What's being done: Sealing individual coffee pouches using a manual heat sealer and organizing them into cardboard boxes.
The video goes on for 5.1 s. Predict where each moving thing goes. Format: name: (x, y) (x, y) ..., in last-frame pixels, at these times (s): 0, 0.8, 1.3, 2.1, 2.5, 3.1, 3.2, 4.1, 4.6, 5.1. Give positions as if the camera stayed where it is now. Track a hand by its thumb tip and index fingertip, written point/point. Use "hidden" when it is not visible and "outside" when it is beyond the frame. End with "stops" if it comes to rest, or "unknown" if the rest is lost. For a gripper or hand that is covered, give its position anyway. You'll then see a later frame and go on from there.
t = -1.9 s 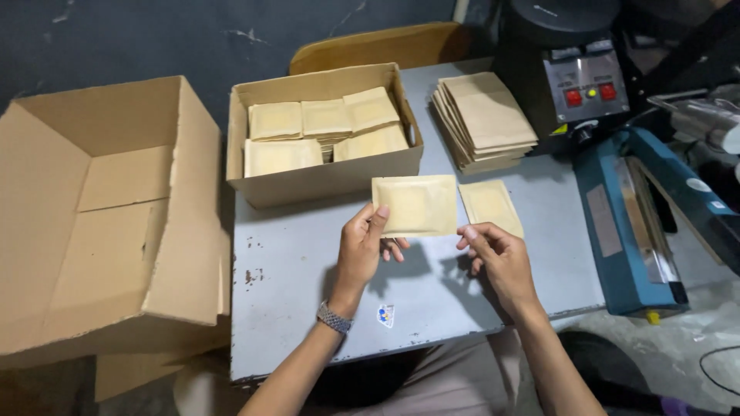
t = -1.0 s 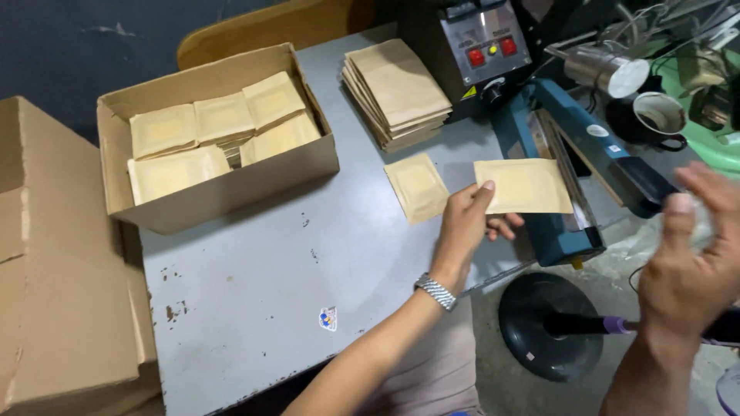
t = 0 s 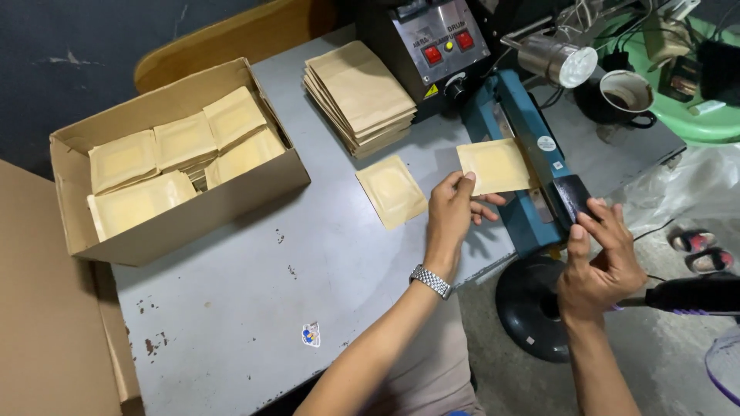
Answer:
kraft paper coffee pouch: (496, 166) (496, 166) (494, 167) (492, 167) (492, 166) (425, 183) (410, 184) (435, 185) (426, 185) (425, 185)
left hand: (470, 174)/(484, 178) (467, 179)/(476, 174) (469, 183)/(470, 175) (481, 189)/(457, 153) (478, 200)/(479, 161) (414, 191)/(407, 178) (402, 190)/(395, 180) (414, 180)/(409, 186) (404, 181)/(399, 184) (403, 179)/(397, 179)
right hand: (581, 223)/(585, 214) (577, 224)/(582, 217) (576, 226)/(580, 217) (574, 227)/(577, 218) (579, 222)/(584, 211) (591, 184)/(593, 178) (585, 188)/(580, 181) (577, 211)/(636, 184) (502, 253)/(592, 215) (489, 249)/(584, 209)

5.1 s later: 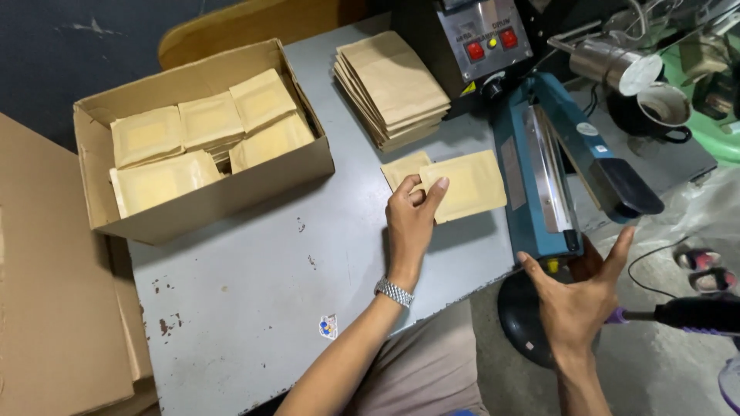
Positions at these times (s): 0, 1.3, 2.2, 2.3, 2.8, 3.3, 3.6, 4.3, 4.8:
kraft paper coffee pouch: (464, 186) (518, 162) (518, 161) (519, 162) (521, 163) (520, 165) (518, 166) (510, 173) (462, 161)
left hand: (444, 178)/(432, 177) (499, 147)/(499, 159) (484, 176)/(476, 143) (488, 184)/(479, 146) (483, 197)/(481, 154) (486, 201)/(491, 158) (485, 205)/(496, 165) (481, 202)/(488, 171) (435, 224)/(432, 176)
right hand: (524, 256)/(634, 224) (592, 234)/(604, 230) (599, 240)/(602, 236) (622, 248)/(602, 234) (639, 259)/(604, 236) (636, 260)/(605, 236) (636, 262)/(604, 238) (615, 270)/(609, 240) (525, 274)/(533, 256)

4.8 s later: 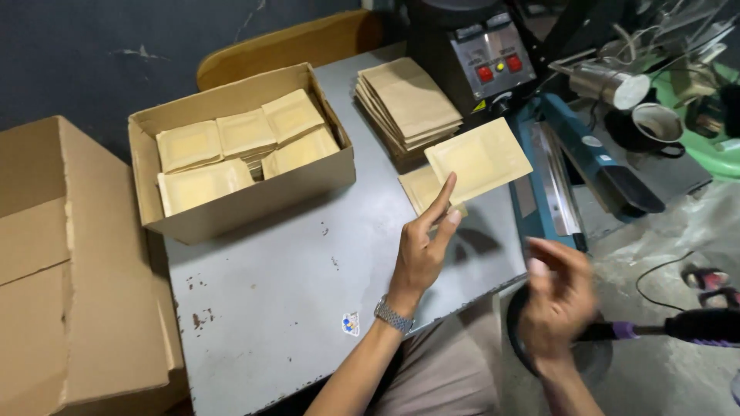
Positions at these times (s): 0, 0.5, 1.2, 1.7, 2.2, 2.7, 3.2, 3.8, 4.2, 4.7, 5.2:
kraft paper coffee pouch: (479, 161) (382, 195) (308, 223) (304, 228) (299, 233) (280, 192) (273, 181) (294, 234) (284, 236) (256, 229) (291, 233)
left hand: (456, 215)/(452, 176) (330, 236)/(335, 231) (280, 202)/(287, 213) (286, 208)/(289, 214) (274, 210)/(279, 214) (281, 215)/(271, 218) (261, 210)/(277, 221) (266, 211)/(276, 229) (271, 213)/(272, 223) (223, 208)/(239, 218) (261, 211)/(272, 222)
right hand: (537, 260)/(544, 244) (385, 174)/(385, 172) (299, 192)/(306, 204) (296, 205)/(304, 207) (293, 204)/(297, 205) (305, 195)/(303, 197) (303, 194)/(297, 188) (300, 202)/(312, 225) (283, 201)/(293, 229) (280, 239)/(284, 238) (303, 190)/(295, 206)

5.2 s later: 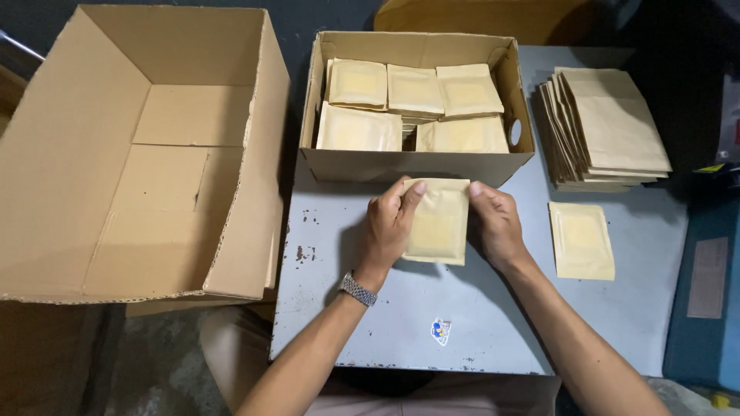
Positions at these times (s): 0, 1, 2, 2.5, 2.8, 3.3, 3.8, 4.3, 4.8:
kraft paper coffee pouch: (436, 221) (436, 223) (436, 230) (448, 230) (443, 226) (417, 201) (447, 163) (454, 170) (451, 210)
left hand: (420, 187)/(420, 200) (425, 189)/(422, 202) (439, 198)/(436, 200) (439, 198)/(437, 204) (428, 191)/(427, 196) (397, 175)/(399, 179) (437, 198)/(425, 177) (430, 191)/(435, 190) (431, 195)/(425, 206)
right hand: (469, 183)/(451, 195) (458, 196)/(462, 196) (463, 203)/(459, 214) (490, 179)/(451, 199) (453, 196)/(460, 207) (431, 231)/(432, 221) (453, 202)/(459, 182) (473, 187)/(467, 188) (468, 182)/(465, 195)

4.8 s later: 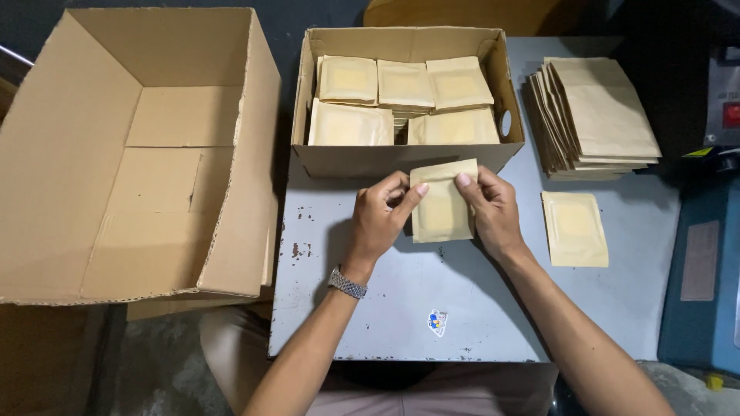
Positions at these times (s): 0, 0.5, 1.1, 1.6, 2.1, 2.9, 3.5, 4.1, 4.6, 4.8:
kraft paper coffee pouch: (443, 201) (438, 199) (437, 197) (452, 219) (491, 229) (529, 231) (512, 239) stops
left hand: (422, 186)/(416, 198) (413, 181)/(411, 193) (415, 183)/(410, 172) (414, 188)/(410, 175) (476, 261)/(481, 227) (507, 254)/(505, 212) (445, 195)/(443, 174) (401, 170)/(398, 169) (395, 168)/(394, 169) (393, 168)/(392, 171)
right hand: (459, 173)/(456, 186) (457, 182)/(456, 182) (474, 190)/(458, 189) (453, 221)/(450, 194) (546, 233)/(555, 218) (520, 268)/(515, 238) (531, 262)/(526, 234) (476, 116)/(468, 95) (460, 112)/(462, 104) (428, 103)/(422, 89)

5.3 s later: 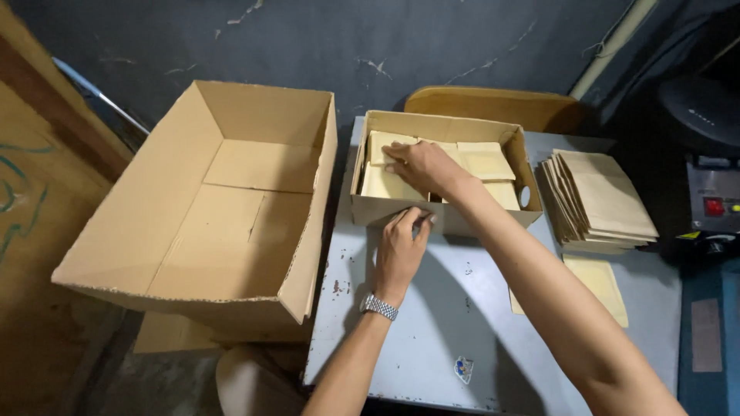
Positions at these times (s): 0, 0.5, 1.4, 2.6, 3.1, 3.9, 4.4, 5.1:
kraft paper coffee pouch: (393, 149) (406, 121) (441, 228) (464, 229) (435, 213) (443, 217) (448, 218) (453, 224)
left hand: (432, 216)/(428, 225) (415, 203)/(418, 207) (406, 210)/(412, 218) (449, 225)/(451, 242) (419, 214)/(427, 223) (430, 219)/(433, 232) (434, 220)/(436, 235) (440, 222)/(439, 236)
right hand: (393, 166)/(385, 152) (430, 130)/(425, 127) (456, 228)/(453, 230) (512, 207)/(490, 236) (471, 223)/(464, 250) (482, 220)/(480, 226) (488, 218)/(485, 221) (488, 254)/(487, 255)

